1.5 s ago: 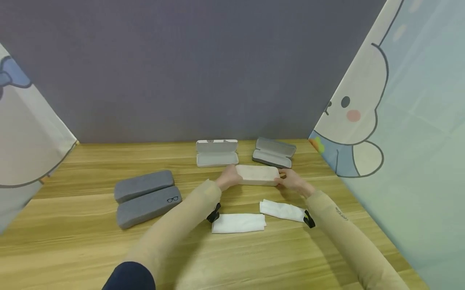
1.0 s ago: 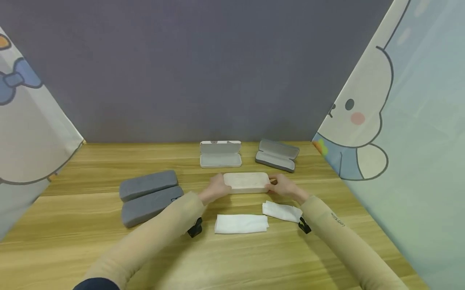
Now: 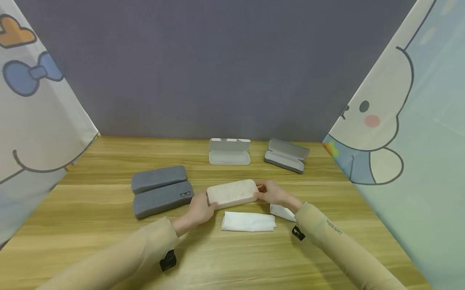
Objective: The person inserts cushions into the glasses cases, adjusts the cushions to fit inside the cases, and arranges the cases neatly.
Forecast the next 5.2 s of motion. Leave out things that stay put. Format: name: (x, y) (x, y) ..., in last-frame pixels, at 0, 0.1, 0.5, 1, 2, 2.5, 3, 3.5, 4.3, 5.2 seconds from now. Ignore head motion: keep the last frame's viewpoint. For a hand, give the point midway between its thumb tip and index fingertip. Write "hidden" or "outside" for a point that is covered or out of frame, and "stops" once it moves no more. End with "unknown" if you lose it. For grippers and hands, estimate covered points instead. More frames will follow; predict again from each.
beige glasses case: (232, 194) (229, 196) (215, 202) (193, 211) (175, 218) (186, 218) stops
left hand: (211, 202) (207, 203) (190, 215) (166, 227) (134, 226) (176, 167) (211, 148) (209, 142) (213, 142) (215, 148)
right hand: (253, 193) (250, 193) (235, 196) (213, 204) (198, 210) (223, 174) (243, 158) (249, 146) (247, 146) (249, 155)

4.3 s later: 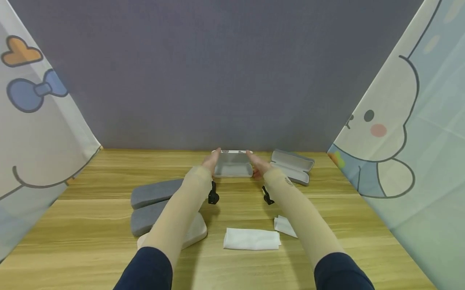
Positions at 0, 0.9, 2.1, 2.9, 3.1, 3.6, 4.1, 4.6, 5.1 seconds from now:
white patterned glasses case: (233, 164) (234, 170) (247, 187) stops
white folded cloth cushion: (251, 239) (251, 239) (251, 239) (251, 239) (251, 239) (252, 239) (251, 241) (251, 233) (255, 208)
left hand: (214, 153) (216, 159) (230, 174) (236, 213) (234, 231) (229, 244) (228, 246) (230, 236) (232, 212)
right hand: (249, 156) (252, 166) (268, 183) (268, 206) (268, 220) (270, 241) (272, 243) (274, 235) (279, 210)

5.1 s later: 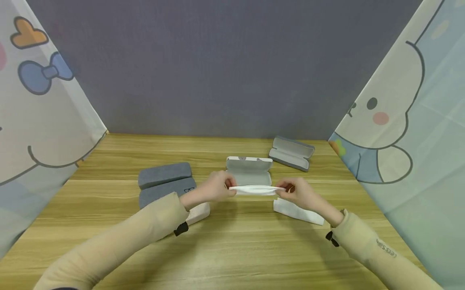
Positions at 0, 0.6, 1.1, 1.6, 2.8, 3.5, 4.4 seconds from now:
white folded cloth cushion: (256, 190) (253, 169) (251, 166) (250, 173) (248, 180) stops
left hand: (234, 195) (233, 172) (233, 168) (231, 175) (232, 170) (230, 162) (230, 166)
right hand: (278, 195) (274, 173) (270, 169) (266, 175) (265, 178) (271, 171) (268, 169)

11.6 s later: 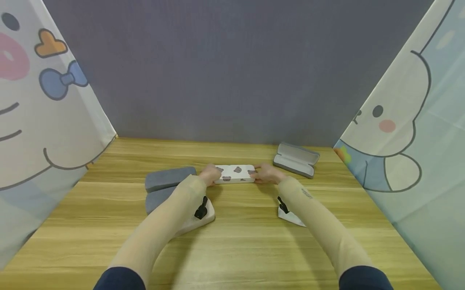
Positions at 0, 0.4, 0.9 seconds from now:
left hand: (215, 175) (215, 176) (230, 159)
right hand: (251, 174) (251, 173) (273, 169)

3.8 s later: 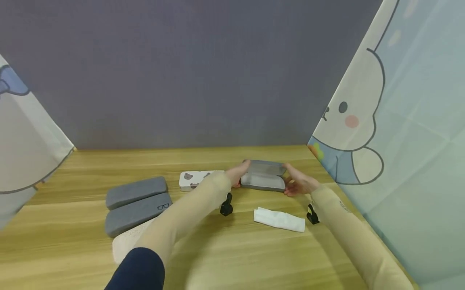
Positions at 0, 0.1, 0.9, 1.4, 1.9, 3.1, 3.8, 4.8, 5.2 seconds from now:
gray hinged glasses case: (263, 176) (262, 177) (254, 190) stops
white folded cloth cushion: (279, 219) (279, 219) (279, 219) (279, 219) (279, 219) (279, 218) (280, 219) (273, 206) (269, 197)
left hand: (249, 164) (247, 166) (239, 181) (237, 195) (255, 208) (255, 221) (257, 223) (251, 211) (247, 203)
right hand: (285, 177) (285, 178) (278, 187) (285, 190) (304, 207) (300, 227) (300, 229) (296, 216) (293, 205)

